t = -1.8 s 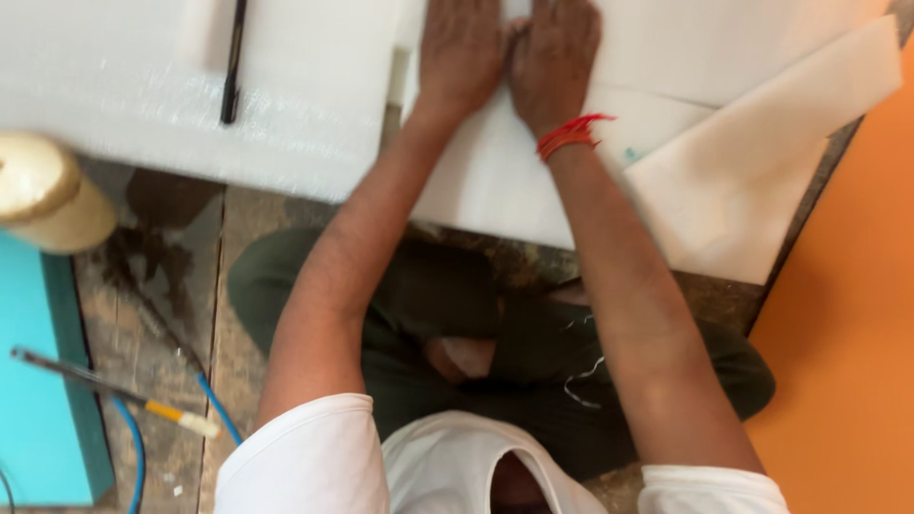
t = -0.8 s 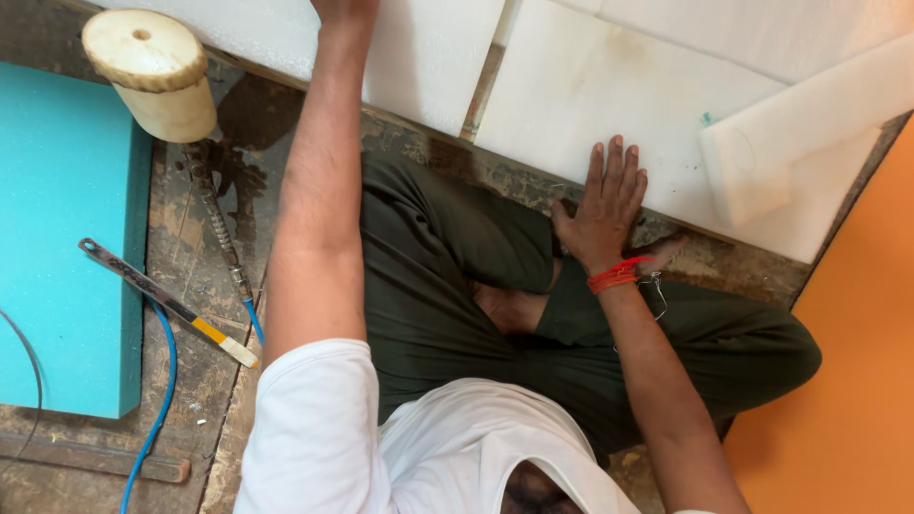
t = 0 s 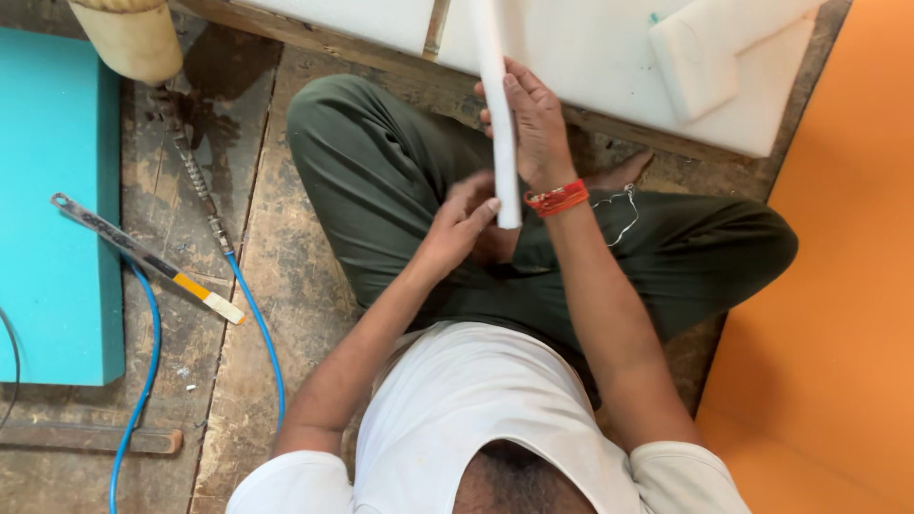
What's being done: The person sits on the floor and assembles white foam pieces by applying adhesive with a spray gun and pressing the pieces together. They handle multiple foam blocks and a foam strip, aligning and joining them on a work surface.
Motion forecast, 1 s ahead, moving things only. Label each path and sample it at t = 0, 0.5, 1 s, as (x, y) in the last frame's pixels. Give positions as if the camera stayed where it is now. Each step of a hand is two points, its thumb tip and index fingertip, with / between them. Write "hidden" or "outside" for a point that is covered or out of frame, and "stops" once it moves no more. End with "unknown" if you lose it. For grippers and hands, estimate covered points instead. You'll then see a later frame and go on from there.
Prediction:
white foam strip: (498, 107) (481, 126) (445, 111)
left hand: (488, 189)/(480, 160) (472, 42)/(474, 25) (439, 32)/(439, 17)
right hand: (514, 76)/(501, 53) (480, 123)/(487, 94) (456, 116)/(438, 107)

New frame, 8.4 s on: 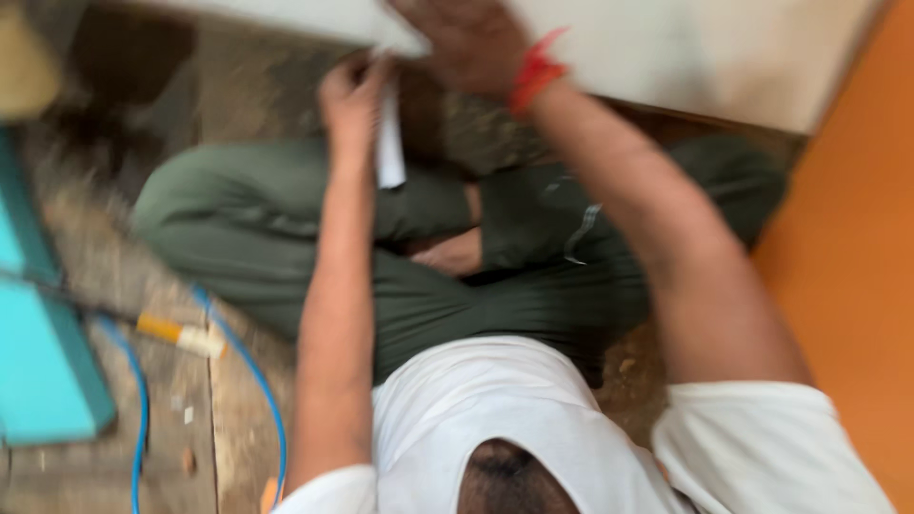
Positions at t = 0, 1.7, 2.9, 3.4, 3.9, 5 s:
white foam strip: (388, 121) (383, 106) (383, 106) (392, 117) (389, 119) (343, 117)
long blade with yellow and white handle: (114, 317) (114, 317) (527, 80) (436, 48) (427, 44) (501, 134)
left hand: (385, 59)/(383, 59) (113, 259)/(72, 271) (367, 43)/(358, 36) (407, 60)/(407, 56) (403, 59)/(404, 61) (353, 45)/(333, 47)
right hand: (414, 49)/outside (545, 124)/(546, 83) (585, 131)/(571, 106) (486, 63)/(476, 46) (455, 49)/(462, 44) (604, 146)/(604, 139)

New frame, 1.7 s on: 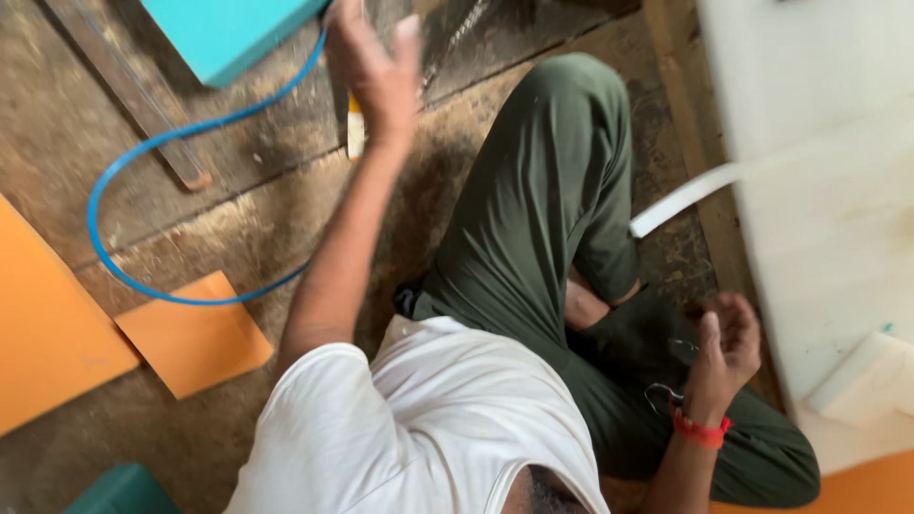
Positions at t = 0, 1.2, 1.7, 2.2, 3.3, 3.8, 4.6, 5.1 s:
white foam strip: (688, 194) (688, 194) (668, 207) (670, 208) (680, 182) (681, 173) (448, 250) (180, 247)
long blade with yellow and white handle: (354, 114) (781, 297) (751, 217) (743, 206) (713, 297) (696, 291) (615, 218) (179, 192)
left hand: (398, 33)/(370, 2) (685, 152)/(676, 138) (681, 184)/(675, 179) (681, 181)/(672, 180) (684, 144)/(670, 128) (723, 149)/(702, 136) (502, 184)/(512, 152) (202, 170)/(193, 160)
right hand: (709, 314)/(733, 295) (739, 350)/(748, 329) (741, 252)/(746, 236) (729, 221)/(734, 223) (715, 364)/(715, 360) (709, 350)/(711, 348) (597, 304)/(599, 263) (540, 308)/(528, 268)

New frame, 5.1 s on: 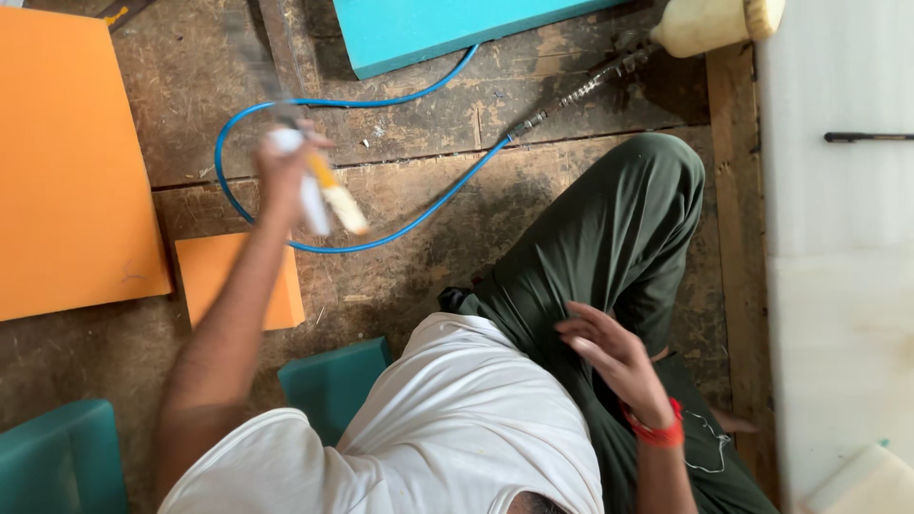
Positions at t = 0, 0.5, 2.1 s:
white foam strip: (303, 186) (134, 186) (205, 166)
long blade with yellow and white handle: (304, 146) (121, 132) (248, 153)
left hand: (313, 140)/(309, 130) (157, 128)/(145, 126) (635, 63)/outside
right hand: (577, 341)/(571, 305) (679, 361)/(676, 327) (815, 493)/(832, 482)

